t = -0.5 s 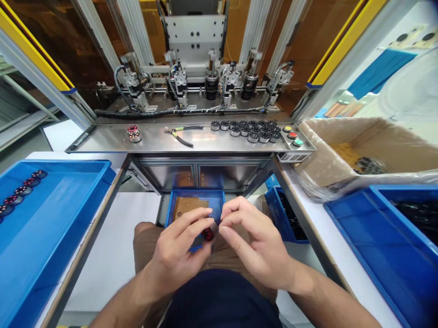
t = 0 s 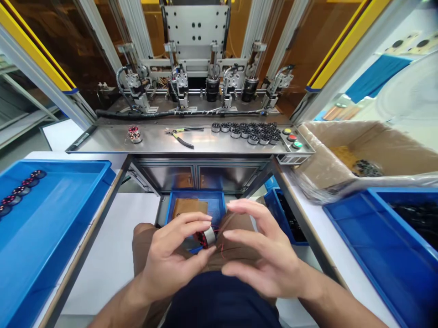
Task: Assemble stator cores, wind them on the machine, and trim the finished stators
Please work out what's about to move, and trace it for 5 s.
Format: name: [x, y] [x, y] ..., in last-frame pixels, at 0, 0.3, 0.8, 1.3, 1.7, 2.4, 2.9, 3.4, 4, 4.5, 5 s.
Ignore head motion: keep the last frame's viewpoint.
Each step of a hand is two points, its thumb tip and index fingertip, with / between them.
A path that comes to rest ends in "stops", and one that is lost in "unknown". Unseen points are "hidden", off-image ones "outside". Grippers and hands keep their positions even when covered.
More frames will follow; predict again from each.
stator with red windings: [207, 237] [203, 235] [191, 235] [180, 234] [140, 231] [138, 236] [169, 233] [170, 240] [172, 245] [177, 247] [180, 251]
green and black cutting pliers: [179, 135] [179, 135] [179, 135] [179, 135] [179, 135] [187, 129] [211, 259] [198, 261] [200, 259] [205, 258] [204, 263]
right hand: [229, 271]/[228, 240] [231, 233]/[233, 238] unknown

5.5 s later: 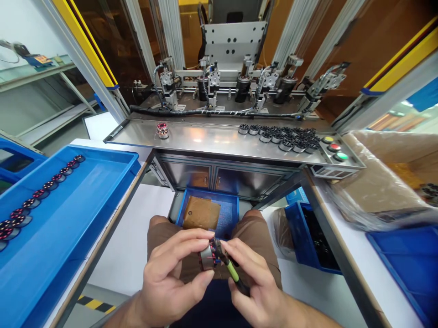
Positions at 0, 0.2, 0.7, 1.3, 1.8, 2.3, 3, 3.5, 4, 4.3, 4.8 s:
stator with red windings: [208, 256] [209, 257] [205, 245] [206, 245] [203, 246] [203, 246] [98, 256] [36, 231] [25, 212] hidden hidden
green and black cutting pliers: [229, 265] [229, 266] [240, 251] [240, 279] [237, 277] [237, 273] [202, 134] [199, 135] [196, 136] [191, 135] [188, 128]
left hand: [204, 271]/[207, 245] [207, 270]/[210, 245] [203, 257]/[204, 235] [193, 250]/[205, 241] [193, 251]/[196, 249] [193, 252]/[197, 247] [101, 267]/[91, 239] [41, 226]/[39, 223] [35, 210]/[20, 208] [66, 167]/[51, 159] [160, 130]/[160, 127]
right hand: [237, 283]/[223, 245] [238, 284]/[224, 247] [246, 272]/[230, 236] [253, 323]/[232, 263] outside/[217, 256] [241, 308]/[218, 259] [201, 140]/[202, 129] unknown

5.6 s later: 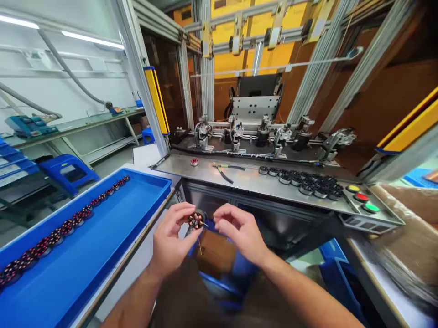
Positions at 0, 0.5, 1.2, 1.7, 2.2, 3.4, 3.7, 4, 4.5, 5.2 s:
stator with copper windings: [196, 220] [226, 279] [229, 274] [236, 286] [242, 286] [238, 289] [241, 294] [238, 292] [240, 294] [239, 297]
left hand: [198, 228]/[194, 213] [230, 297]/[214, 251] [231, 289]/[218, 242] [245, 307]/[230, 253] [241, 304]/[235, 258] [243, 301]/[241, 273] [244, 306]/[245, 277] [244, 309]/[241, 272] [246, 309]/[245, 275] [243, 316]/[253, 283]
right hand: [216, 217]/[214, 219] outside [247, 327]/[244, 324] [250, 293]/[259, 312] [255, 297]/[264, 293] [254, 276]/[254, 292] [253, 286]/[255, 286] [259, 282]/[258, 286] [258, 298]/[259, 303] [263, 306]/[258, 303]

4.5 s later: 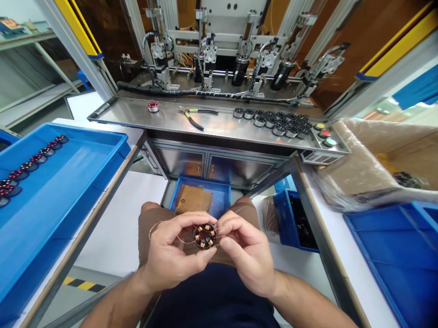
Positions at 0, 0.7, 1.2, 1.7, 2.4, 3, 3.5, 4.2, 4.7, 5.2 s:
stator with copper windings: [205, 237] [204, 241] [207, 241] [213, 241] [213, 226] [213, 219] [219, 234] [219, 228] [219, 234] [220, 233]
left hand: [211, 248]/[210, 221] [207, 257]/[217, 228] [219, 262]/[219, 227] [223, 266]/[225, 229] [227, 258]/[213, 210] [200, 237]/[210, 214] [207, 245]/[218, 228] [213, 241]/[211, 222] [194, 233]/[205, 213] [215, 241]/[222, 226]
right hand: [223, 239]/[223, 242] [227, 244]/[222, 246] [225, 269]/[223, 238] [227, 262]/[226, 260] [231, 234]/[224, 237] [230, 223]/[226, 229] [239, 236]/[232, 238] [232, 217]/[230, 235] [237, 237]/[232, 241] [242, 256]/[253, 210]

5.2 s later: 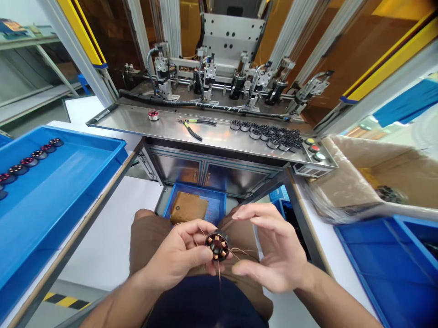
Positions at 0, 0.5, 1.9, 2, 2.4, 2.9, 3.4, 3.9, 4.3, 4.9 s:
stator with copper windings: [217, 246] [217, 238] [217, 231] [220, 238] [222, 231] [224, 232] [215, 229] [230, 241] [225, 239] [221, 235]
left hand: [212, 255]/[219, 239] [215, 262]/[208, 235] [212, 253]/[203, 226] [200, 244]/[197, 215] [217, 239]/[231, 224] [223, 249]/[220, 225] [213, 248]/[212, 232] [193, 206]/[196, 208] [226, 261]/[224, 227] [224, 254]/[224, 222]
right hand: [238, 271]/[249, 225] [238, 242]/[232, 244] [247, 226]/[243, 234] [245, 230]/[240, 238] [246, 233]/[241, 237] [244, 228]/[240, 234] [226, 247]/[226, 259] [228, 267]/[224, 230] [232, 245]/[237, 231] [238, 239]/[239, 251]

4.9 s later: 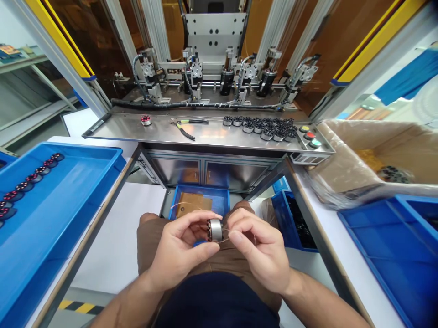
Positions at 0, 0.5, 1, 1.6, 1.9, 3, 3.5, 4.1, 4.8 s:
green and black cutting pliers: [183, 126] [183, 126] [183, 126] [181, 127] [187, 124] [211, 246] [211, 247] [212, 240] [208, 247]
stator with copper windings: [215, 231] [211, 239] [189, 233] [135, 208] [141, 213] [180, 223] [181, 222] [181, 220] [182, 229]
left hand: [219, 249]/[217, 218] [214, 247]/[222, 230] [191, 246]/[190, 225] [140, 215]/[134, 201] [140, 214]/[141, 205] [186, 234]/[182, 212] [187, 232]/[184, 212] [186, 229]/[183, 210] [182, 231]/[182, 222]
right hand: [231, 233]/[232, 245] [230, 262]/[229, 229] [218, 199]/[222, 209] [183, 135]/[185, 125] [189, 130]/[193, 131] [216, 264]/[201, 232] [216, 259]/[199, 233] [219, 255]/[202, 229] [218, 259]/[198, 230]

